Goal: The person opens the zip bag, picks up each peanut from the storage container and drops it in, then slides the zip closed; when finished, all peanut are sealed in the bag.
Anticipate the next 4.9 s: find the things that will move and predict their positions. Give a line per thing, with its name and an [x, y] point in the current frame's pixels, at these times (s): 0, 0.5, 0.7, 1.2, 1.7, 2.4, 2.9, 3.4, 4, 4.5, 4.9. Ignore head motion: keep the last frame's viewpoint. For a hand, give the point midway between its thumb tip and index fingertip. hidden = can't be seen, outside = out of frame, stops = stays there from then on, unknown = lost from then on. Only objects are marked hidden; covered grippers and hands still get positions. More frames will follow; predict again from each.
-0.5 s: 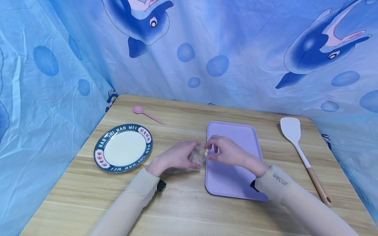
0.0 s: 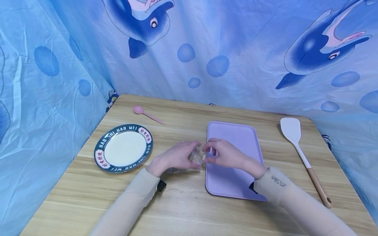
clear zip bag of peanuts: [196, 158] [196, 158] [196, 158] [196, 157] [195, 157] [193, 156] [192, 158] [188, 161] [190, 162] stops
left hand: [198, 157] [198, 157] [198, 157] [198, 156] [197, 154] [196, 150] [197, 150] [194, 149] [194, 146] [195, 147] [195, 149]
right hand: [200, 158] [200, 158] [200, 159] [200, 155] [199, 152] [195, 156] [197, 156] [197, 154] [199, 150] [201, 146] [202, 144]

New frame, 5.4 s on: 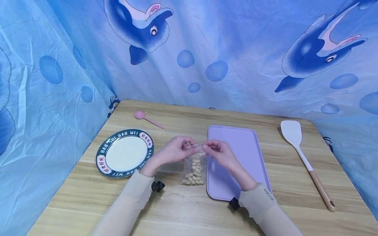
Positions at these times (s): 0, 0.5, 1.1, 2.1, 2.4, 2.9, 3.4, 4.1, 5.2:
left hand: [194, 152] [189, 153] [193, 153] [196, 153] [196, 154] [193, 154] [187, 151] [180, 149] [180, 147]

